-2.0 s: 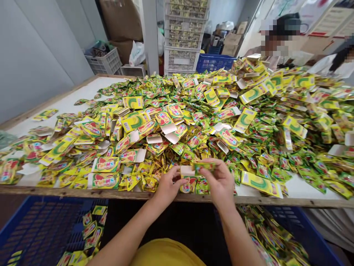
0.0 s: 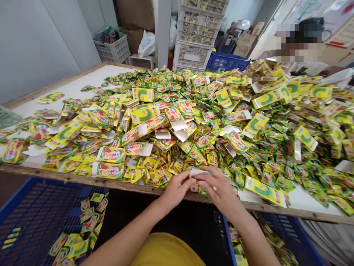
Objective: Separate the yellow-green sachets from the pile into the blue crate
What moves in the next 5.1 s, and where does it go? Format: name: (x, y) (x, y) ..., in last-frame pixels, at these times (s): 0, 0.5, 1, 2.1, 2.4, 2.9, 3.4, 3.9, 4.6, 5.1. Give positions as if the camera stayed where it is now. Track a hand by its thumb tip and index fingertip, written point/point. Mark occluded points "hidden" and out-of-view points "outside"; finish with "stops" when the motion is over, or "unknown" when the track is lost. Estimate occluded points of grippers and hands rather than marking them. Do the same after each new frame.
yellow watermelon-print carton: (197, 180) (198, 181) (197, 181) (179, 180) (144, 189) (149, 172) hidden hidden hidden hidden
yellow watermelon-print carton: hidden hidden hidden hidden hidden hidden hidden (168, 159) (185, 176) (184, 176)
small yellow sachet: hidden hidden hidden hidden hidden (220, 177) (207, 186) (217, 184) (192, 172) hidden
left hand: (197, 180)/(201, 177) (198, 176)/(199, 169) (197, 178)/(199, 170) (176, 177)/(182, 170) (143, 180)/(142, 171) (151, 172)/(154, 161) unknown
right hand: (203, 183)/(199, 181) (206, 177)/(202, 171) (204, 176)/(204, 174) (218, 158)/(213, 153) (214, 160)/(214, 155) (218, 179)/(222, 177) (209, 186)/(209, 184) (217, 183)/(217, 180) (198, 173)/(190, 167) (197, 176)/(194, 168)

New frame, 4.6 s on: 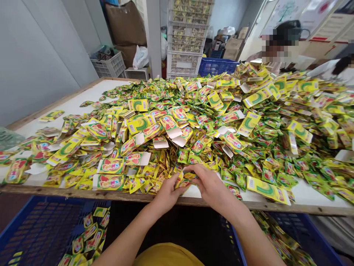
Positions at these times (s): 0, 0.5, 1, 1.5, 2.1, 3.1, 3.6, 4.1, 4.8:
yellow watermelon-print carton: (137, 159) (137, 159) (137, 159) (137, 159) (137, 159) (137, 159) (137, 159) (142, 148) (190, 178)
small yellow sachet: hidden hidden hidden hidden hidden (203, 183) (208, 188) (211, 188) (194, 169)
left hand: (187, 188)/(187, 180) (182, 181)/(186, 174) (178, 179)/(184, 177) (178, 174)/(180, 169) (180, 179)/(185, 176) unknown
right hand: (195, 176)/(186, 171) (194, 179)/(190, 172) (190, 179)/(189, 175) (183, 175)/(182, 171) (185, 176)/(184, 177) (207, 183)/(203, 176) (212, 187)/(203, 180) (216, 190)/(210, 182) (196, 171)/(197, 173)

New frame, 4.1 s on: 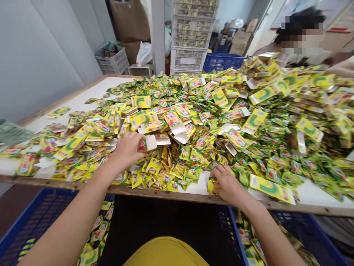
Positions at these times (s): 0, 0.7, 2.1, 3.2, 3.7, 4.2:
yellow watermelon-print carton: (145, 144) (192, 175) (185, 177) (184, 181) hidden hidden
small yellow sachet: (213, 185) (197, 166) hidden hidden hidden hidden
left hand: (145, 153)/(145, 141) (193, 177)/(191, 171) (186, 176)/(188, 173) (182, 183)/(188, 177) unknown
right hand: (218, 188)/(212, 179) (198, 169)/(199, 170) (190, 170)/(189, 168) (191, 182)/(186, 177) (202, 160)/(208, 155) (221, 174)/(225, 174)

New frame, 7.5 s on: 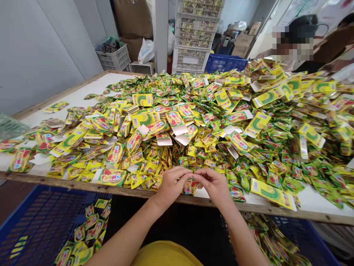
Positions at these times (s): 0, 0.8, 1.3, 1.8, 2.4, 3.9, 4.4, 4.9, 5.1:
yellow watermelon-print carton: (137, 138) (137, 138) (137, 138) (137, 136) (183, 176) (185, 183) (164, 186) hidden hidden
small yellow sachet: hidden hidden (205, 165) (201, 166) (196, 168) hidden hidden hidden hidden
left hand: (192, 175)/(195, 172) (188, 190)/(196, 182) unknown
right hand: (193, 175)/(194, 175) (214, 174)/(210, 172) (202, 167)/(206, 164) unknown

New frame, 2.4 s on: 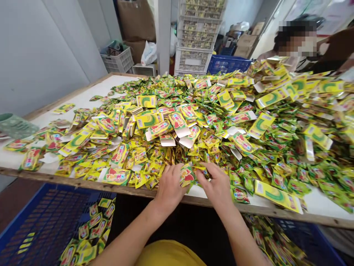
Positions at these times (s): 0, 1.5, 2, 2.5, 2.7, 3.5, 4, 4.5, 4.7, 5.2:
yellow watermelon-print carton: (187, 176) (189, 182) (168, 184) hidden hidden hidden hidden hidden hidden hidden
yellow carton with white flap: (168, 140) (168, 140) (168, 140) (168, 140) (168, 140) (179, 149) (200, 177) (185, 175) (185, 177) (182, 180)
small green sachet: hidden hidden hidden (190, 171) (189, 169) (214, 179) (203, 173) hidden hidden hidden
left hand: (188, 183)/(186, 167) (190, 174)/(193, 170) (160, 183)/(166, 176) unknown
right hand: (200, 169)/(197, 165) (195, 174)/(194, 171) (208, 161)/(205, 155) (190, 166)/(196, 164) (185, 168)/(188, 165) (217, 176)/(218, 173) (206, 172)/(201, 170) (188, 172)/(185, 173) (194, 168)/(191, 167) (188, 171)/(183, 169)

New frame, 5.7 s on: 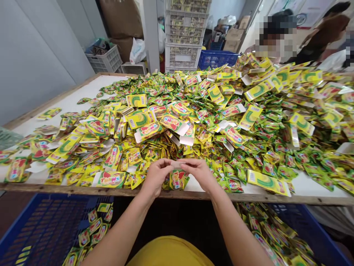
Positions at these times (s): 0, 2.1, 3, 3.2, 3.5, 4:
yellow carton with green arc: (141, 118) (143, 115) (195, 174) (196, 179) stops
small yellow sachet: hidden (210, 179) (220, 182) (222, 172) (200, 168) (195, 169)
left hand: (175, 167)/(176, 165) (133, 127)/(153, 117) (200, 177)/(200, 167) (201, 181)/(200, 171) (201, 181)/(200, 176) (199, 181)/(194, 183)
right hand: (181, 166)/(178, 163) (215, 177)/(207, 174) (225, 187)/(218, 180) (220, 176)/(221, 168) (202, 169)/(198, 166) (201, 169)/(200, 174)

